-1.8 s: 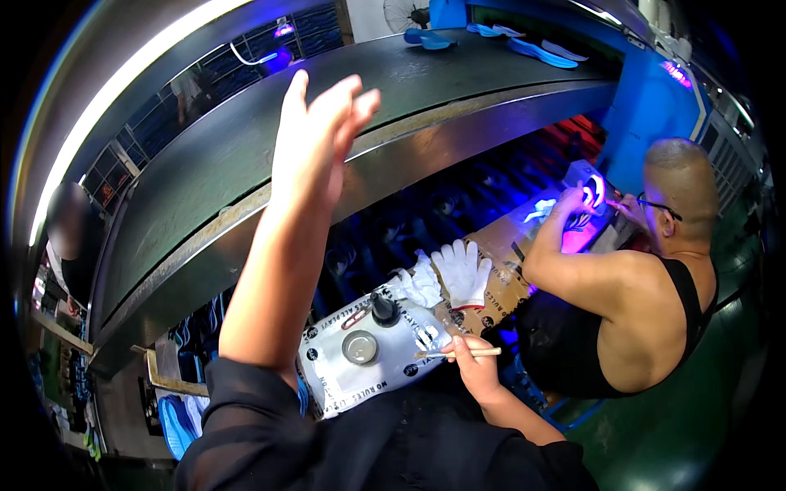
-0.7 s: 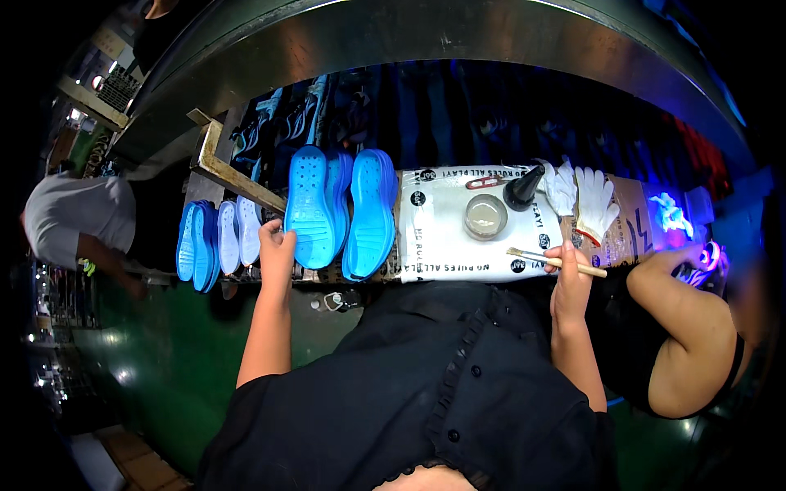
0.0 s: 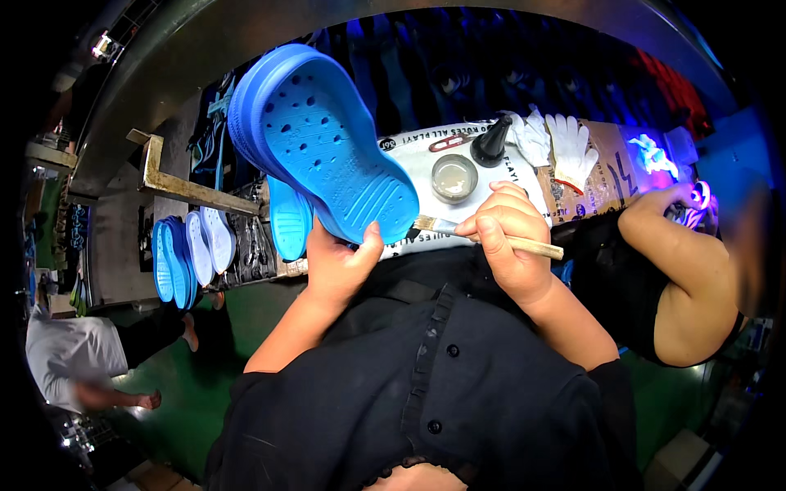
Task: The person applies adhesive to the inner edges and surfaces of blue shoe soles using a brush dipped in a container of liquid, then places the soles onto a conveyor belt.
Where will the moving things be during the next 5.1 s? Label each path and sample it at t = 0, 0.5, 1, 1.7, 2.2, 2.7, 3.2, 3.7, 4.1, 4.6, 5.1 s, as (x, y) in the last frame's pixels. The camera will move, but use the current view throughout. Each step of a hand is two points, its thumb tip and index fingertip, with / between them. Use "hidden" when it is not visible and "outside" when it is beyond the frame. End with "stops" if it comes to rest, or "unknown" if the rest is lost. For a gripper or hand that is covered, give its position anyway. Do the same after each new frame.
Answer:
wooden-handled brush: (489, 237) (493, 238) (478, 248) (490, 240) (525, 241) (580, 246) (577, 241) (542, 224) (536, 227) (526, 234) (494, 234)
blue shoe sole: (329, 150) (341, 152) (345, 156) (340, 197) (299, 176) (658, 82) hidden hidden hidden hidden hidden
blue shoe sole: (395, 150) (395, 150) (395, 150) (395, 150) (395, 150) (395, 150) (395, 150) (329, 193) (334, 204) (343, 140) (351, 135)
left hand: (373, 226)/(349, 193) (380, 231)/(359, 199) (386, 234)/(373, 212) (393, 230)/(388, 204) (373, 211)/(360, 179) (676, 87)/(657, 77) (524, 121)/(515, 101) (310, 216)/(300, 204) (314, 223)/(319, 218) (392, 212)/(375, 187) (400, 218)/(383, 192)
right hand: (478, 220)/(471, 234) (475, 225)/(475, 233) (462, 236)/(466, 240) (472, 232)/(472, 238) (513, 224)/(508, 234) (582, 225)/(567, 233) (583, 225)/(566, 231) (545, 204)/(523, 217) unknown

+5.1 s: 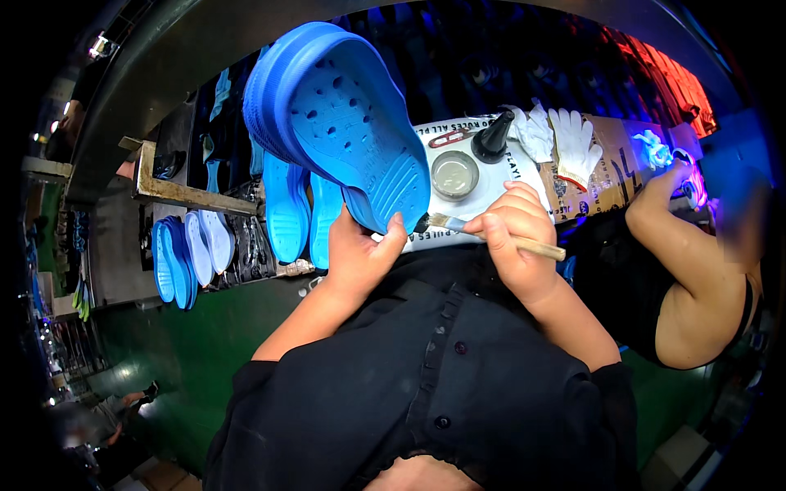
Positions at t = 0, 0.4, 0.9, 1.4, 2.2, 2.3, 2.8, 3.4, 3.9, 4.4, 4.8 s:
wooden-handled brush: (494, 236) (489, 242) (494, 249) (491, 246) (583, 250) (581, 250) (583, 242) (535, 191) (487, 178) (516, 174) (506, 215)
blue shoe sole: (344, 135) (356, 138) (340, 147) (329, 159) (643, 123) (700, 61) hidden hidden hidden hidden hidden
blue shoe sole: (286, 209) (286, 209) (286, 209) (286, 209) (286, 209) (286, 209) (286, 209) (286, 209) (283, 193) (287, 167) (332, 127)
left hand: (397, 218)/(380, 191) (401, 228)/(387, 200) (403, 224)/(393, 202) (403, 222)/(394, 202) (564, 206)/(554, 139) (660, 75)/(629, 59) outside (273, 239)/(264, 231) (266, 238)/(258, 231) (313, 233)/(300, 207) (378, 204)/(346, 169)
right hand: (483, 221)/(480, 232) (473, 229)/(473, 236) (474, 240)/(476, 242) (478, 237)/(476, 242) (580, 225)/(560, 236) (586, 229)/(568, 239) (591, 224)/(571, 232) (537, 173)/(519, 185) (472, 170)/(477, 176) (532, 153)/(508, 165) (518, 193)/(495, 210)

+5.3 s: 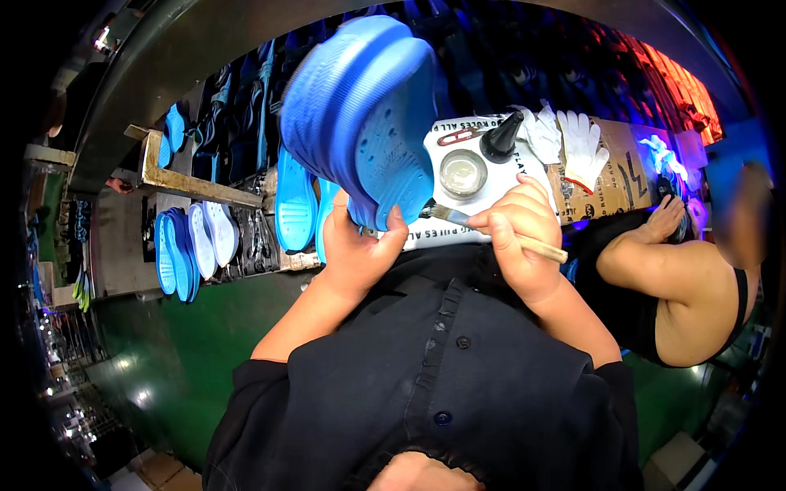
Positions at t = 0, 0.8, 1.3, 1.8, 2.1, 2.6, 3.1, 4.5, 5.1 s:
wooden-handled brush: (497, 233) (485, 234) (498, 238) (507, 245) (519, 237) (553, 227) (588, 245) (549, 229) (505, 241)
blue shoe sole: (365, 125) (379, 136) (388, 142) (433, 180) (428, 166) (340, 110) (652, 90) hidden hidden
blue shoe sole: (328, 215) (328, 215) (328, 215) (328, 215) (328, 215) (328, 215) hidden (349, 200) (355, 136)
left hand: (396, 211)/(362, 169) (394, 219)/(344, 185) (397, 219)/(377, 190) (404, 220)/(401, 187) (406, 218)/(395, 184) (392, 208)/(370, 172) (687, 92)/(665, 79) (339, 224)/(347, 219) (403, 216)/(379, 177)
right hand: (488, 219)/(483, 226) (474, 224)/(473, 226) (480, 230)/(480, 230) (483, 225)/(478, 231) (499, 216)/(494, 228) (556, 206)/(536, 216) (589, 224)/(571, 232) (558, 209)/(536, 220) (497, 224)/(487, 236)

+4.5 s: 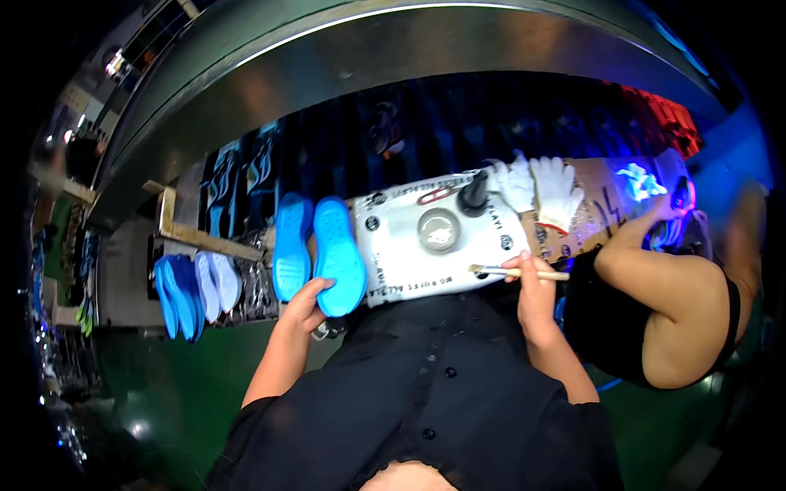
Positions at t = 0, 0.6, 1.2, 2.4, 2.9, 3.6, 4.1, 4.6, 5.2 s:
wooden-handled brush: (518, 273) (463, 289) (454, 293) (463, 289) (488, 283) (484, 296) (529, 275) (560, 273) (523, 260)
blue shoe sole: (339, 257) (337, 203) (334, 205) (307, 277) (314, 205) (329, 197) (444, 191) outside outside
left hand: (329, 278)/(337, 273) (379, 272)/(358, 237) (379, 276)/(359, 242) (386, 276)/(382, 258) (381, 265)/(362, 239) (388, 269)/(367, 237) (425, 280)/(428, 212) outside (275, 280)/(265, 263)
right hand: (525, 253)/(505, 266) (453, 274)/(448, 286) (443, 281)/(443, 288) (455, 277)/(450, 284) (484, 263)/(474, 278) (470, 279)/(474, 283) (524, 259)/(518, 268) (557, 254)/(545, 264) (521, 242)/(505, 252)

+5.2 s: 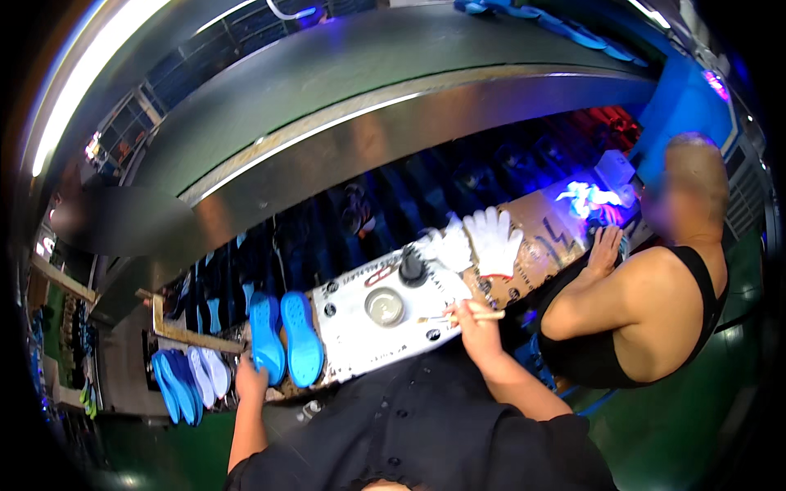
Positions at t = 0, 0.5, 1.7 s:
wooden-handled brush: (462, 318) (412, 300) (408, 321)
blue shoe sole: (267, 338) (269, 340) (266, 309)
left hand: (258, 368)/(248, 355) (262, 372)/(248, 358) (316, 349)/(301, 332)
right hand: (455, 303)/(445, 314) (401, 293)/(403, 299) (405, 306)/(397, 317)

